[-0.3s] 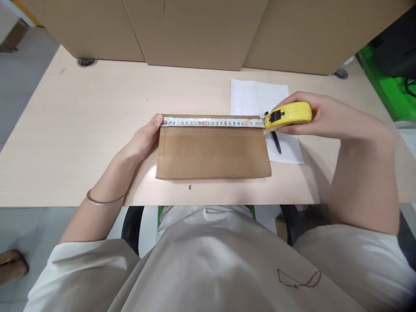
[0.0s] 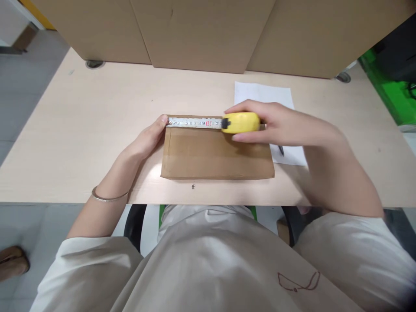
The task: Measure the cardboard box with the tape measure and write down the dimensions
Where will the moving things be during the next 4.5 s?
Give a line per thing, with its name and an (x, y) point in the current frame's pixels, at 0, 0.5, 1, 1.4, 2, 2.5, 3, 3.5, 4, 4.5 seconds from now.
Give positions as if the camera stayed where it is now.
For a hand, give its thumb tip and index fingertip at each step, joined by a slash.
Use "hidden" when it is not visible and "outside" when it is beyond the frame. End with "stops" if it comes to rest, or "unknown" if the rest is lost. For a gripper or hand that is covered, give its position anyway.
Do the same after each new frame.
yellow tape measure: (241, 123) (197, 131) stops
black pen: (281, 150) (281, 150) (279, 131) (306, 128) (316, 141) (318, 141) (316, 141) (318, 141) stops
left hand: (171, 113)/(183, 124) (179, 143)/(183, 119) (179, 146)/(181, 122) stops
right hand: (229, 141)/(222, 120) (206, 141)/(202, 117) (271, 133)/(282, 146) (273, 139)/(281, 144) (260, 150)/(277, 151) (261, 148)/(279, 151) (260, 150)/(279, 152) (260, 150)/(279, 152) (261, 148)/(283, 151) (261, 148)/(282, 151)

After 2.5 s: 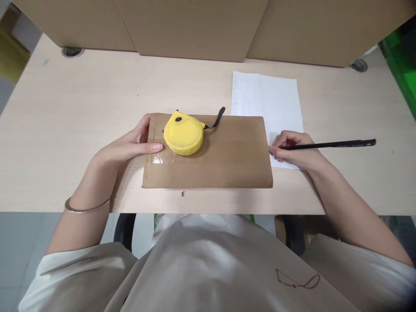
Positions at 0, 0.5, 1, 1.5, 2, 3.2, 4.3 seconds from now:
black pen: (324, 145) (322, 144) (324, 144) (325, 144) (326, 145) (301, 121) (278, 135)
right hand: (259, 150)/(279, 152) (258, 151)/(279, 153) (258, 152)/(279, 153) (259, 150)/(283, 152) (260, 149)/(283, 152) (269, 130)/(292, 150) (155, 158)/(192, 133)

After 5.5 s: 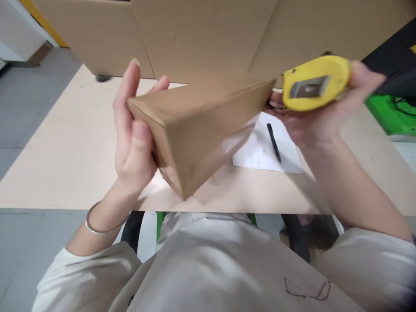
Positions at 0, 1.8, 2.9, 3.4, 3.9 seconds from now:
brown cardboard box: (200, 128) hidden (227, 150) (229, 148) (187, 144)
yellow tape measure: (316, 83) (249, 68) (270, 72) (268, 63) (265, 53)
right hand: (367, 40)/(286, 78) (236, 52)/(239, 72) (259, 59)/(263, 81) unknown

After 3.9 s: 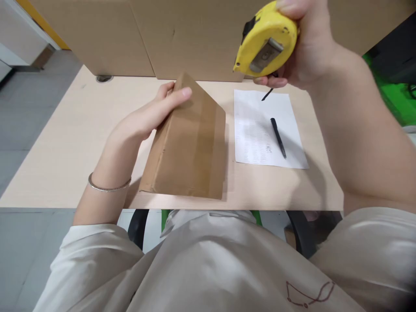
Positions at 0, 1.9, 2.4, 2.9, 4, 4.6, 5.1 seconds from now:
brown cardboard box: (188, 141) (221, 155) (220, 156) (221, 154) (217, 149) (213, 137) (214, 146)
yellow tape measure: (266, 42) hidden hidden (239, 92) (244, 88) (302, 119) (229, 104)
left hand: (186, 88)/(180, 85) (195, 120)/(197, 101) (197, 119)/(197, 100) (197, 116)/(185, 96) (182, 191)/(177, 172) (177, 121)/(166, 112) (182, 134)/(173, 115)

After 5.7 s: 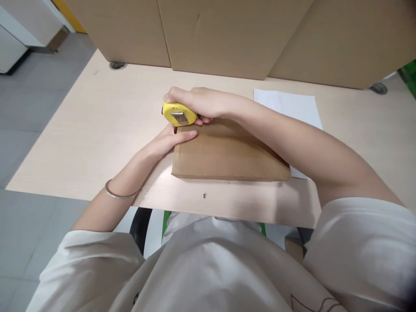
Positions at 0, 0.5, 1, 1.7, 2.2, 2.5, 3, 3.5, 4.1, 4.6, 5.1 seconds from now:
brown cardboard box: (229, 152) (232, 148) (230, 147) (230, 147) (229, 148) (228, 148) (229, 147) (226, 149) (226, 153) (227, 168) (226, 174)
yellow tape measure: (179, 113) (221, 113) (290, 106) (311, 114) (229, 135) (222, 136) (224, 150) stops
black pen: (303, 146) (303, 146) (303, 146) (303, 146) (303, 146) (303, 146) (303, 146) (312, 115) (322, 83) (324, 97) (319, 101)
left hand: (201, 132)/(201, 125) (183, 103)/(199, 120) (183, 111)/(194, 120) (185, 109)/(199, 120) (183, 124)/(194, 114) (189, 147)/(192, 109) (189, 148)/(190, 108) (190, 146)/(191, 109) (187, 151)/(191, 117) (193, 156)/(193, 130) (189, 161)/(190, 134)
right hand: (155, 97)/(187, 117) (201, 102)/(223, 120) (283, 92)/(277, 111) (307, 104)/(298, 115) (221, 149)/(224, 129) (214, 148)/(212, 127) (270, 116)/(277, 121) unknown

